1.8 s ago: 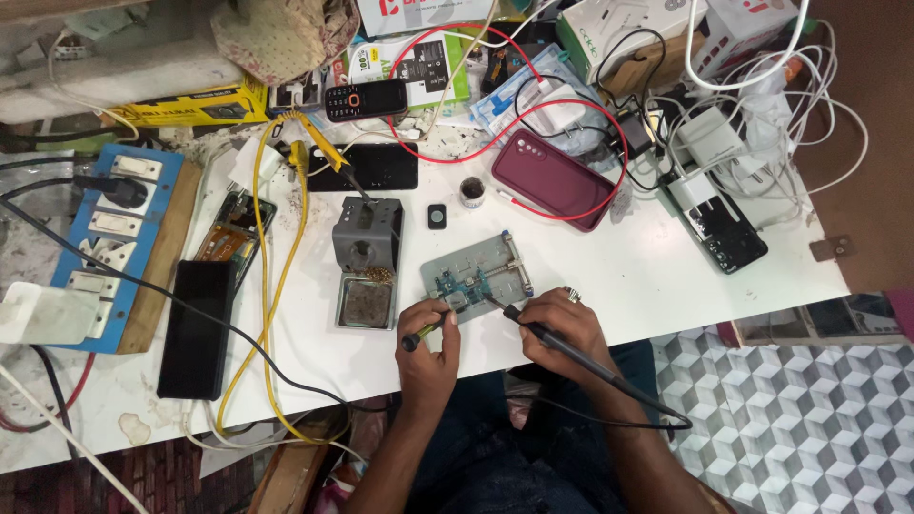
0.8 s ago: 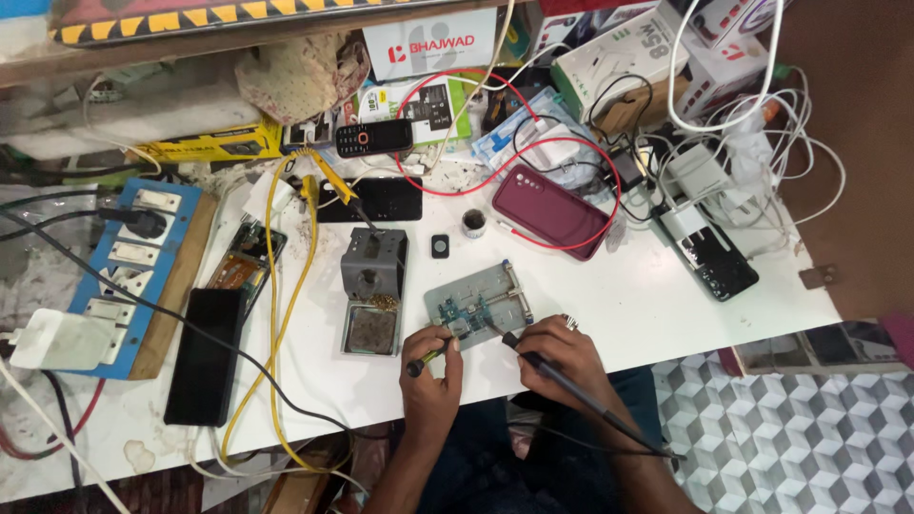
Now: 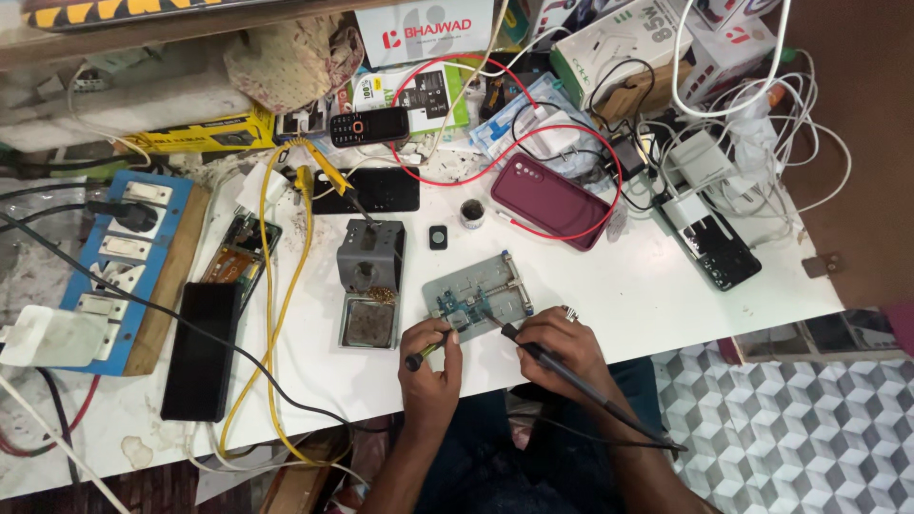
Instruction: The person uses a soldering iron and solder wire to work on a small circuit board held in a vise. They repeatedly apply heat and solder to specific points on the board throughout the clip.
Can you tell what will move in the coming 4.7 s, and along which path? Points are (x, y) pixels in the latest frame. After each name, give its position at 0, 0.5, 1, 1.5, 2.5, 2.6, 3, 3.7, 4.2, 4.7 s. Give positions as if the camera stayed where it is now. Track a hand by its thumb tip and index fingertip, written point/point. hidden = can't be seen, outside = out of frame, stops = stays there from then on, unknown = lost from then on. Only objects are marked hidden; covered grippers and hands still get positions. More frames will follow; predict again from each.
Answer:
dark grey soldering iron: (568, 376) (570, 377) (566, 374) (568, 381) (569, 374) (568, 375) (568, 373) (570, 376) (569, 378) (554, 391)
right hand: (522, 355)/(523, 341) (522, 357)/(523, 341) (520, 355)/(520, 338) (522, 360)/(521, 348) (521, 352)/(522, 338) (519, 353)/(521, 340) (520, 350)/(522, 338) (522, 354)/(525, 343) (524, 360)/(522, 344) (525, 377)/(513, 362)

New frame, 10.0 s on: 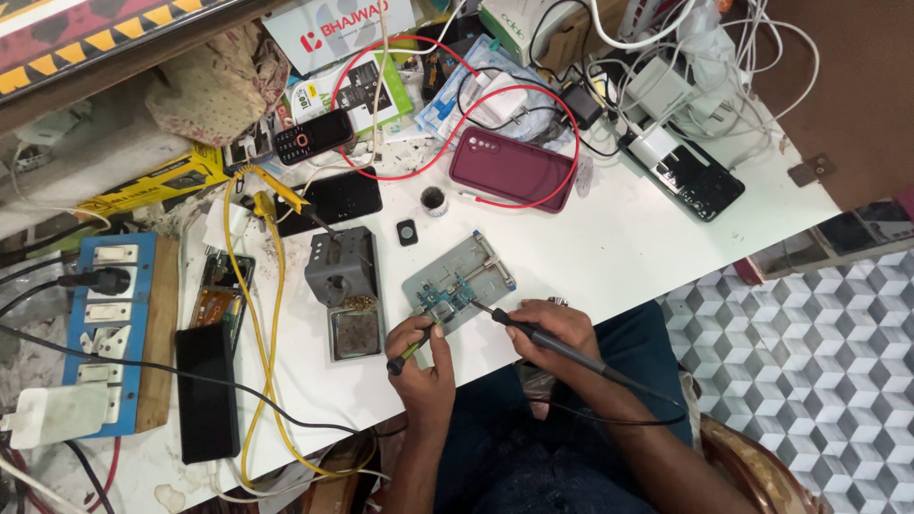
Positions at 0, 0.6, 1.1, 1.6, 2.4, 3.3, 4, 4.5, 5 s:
dark grey soldering iron: (567, 348) (567, 349) (565, 348) (564, 349) (626, 255) (561, 259) (576, 270) stops
green and black precision screwdriver: (410, 351) (410, 351) (409, 351) (410, 351) (405, 338) (407, 335) stops
left hand: (438, 331)/(417, 332) (437, 330)/(417, 332) (436, 330)/(418, 332) (437, 330)/(417, 331) (431, 317)/(413, 318) stops
right hand: (507, 329)/(513, 315) (510, 328)/(515, 315) (508, 328)/(514, 314) (507, 331)/(511, 316) (615, 258)/(609, 234) (513, 272)/(511, 259) (521, 284)/(516, 269) stops

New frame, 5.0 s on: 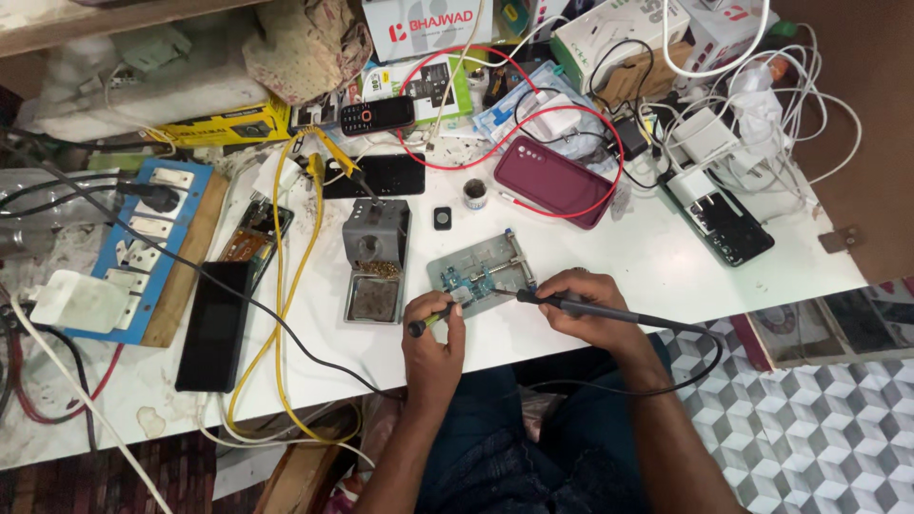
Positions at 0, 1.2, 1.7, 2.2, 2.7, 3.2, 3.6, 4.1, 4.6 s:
dark grey soldering iron: (597, 310) (595, 310) (595, 310) (598, 309) (593, 310) (592, 315) (595, 319) (586, 320) (584, 326)
right hand: (544, 310)/(542, 294) (542, 310)/(541, 294) (546, 309)/(543, 294) (548, 307)/(547, 292) (546, 309)/(544, 296) (544, 314)/(541, 298) (542, 317)/(540, 303) (538, 318)/(536, 301) (537, 322)/(529, 308)

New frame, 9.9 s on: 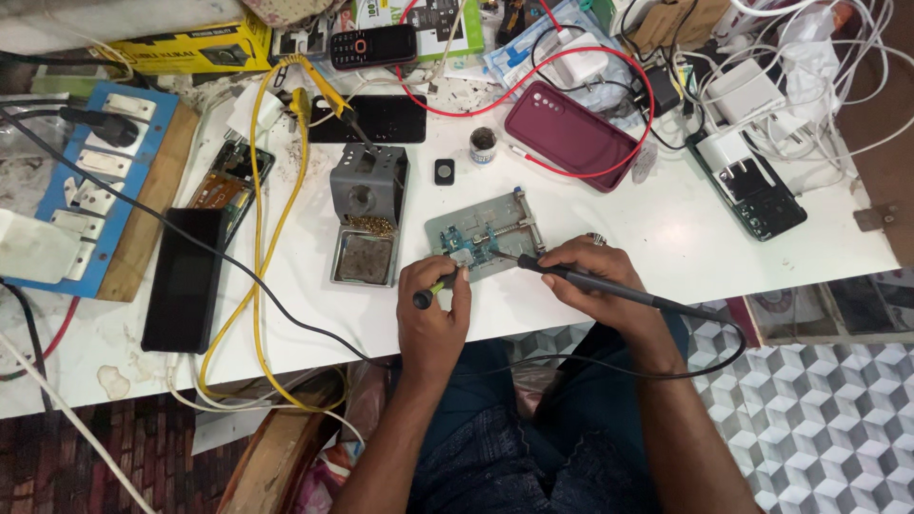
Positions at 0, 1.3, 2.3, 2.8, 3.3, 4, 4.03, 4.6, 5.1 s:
right hand: (546, 282)/(544, 265) (549, 281)/(546, 264) (551, 282)/(548, 269) (550, 288)/(547, 274) (550, 293)/(545, 284) (551, 288)/(549, 271) stops

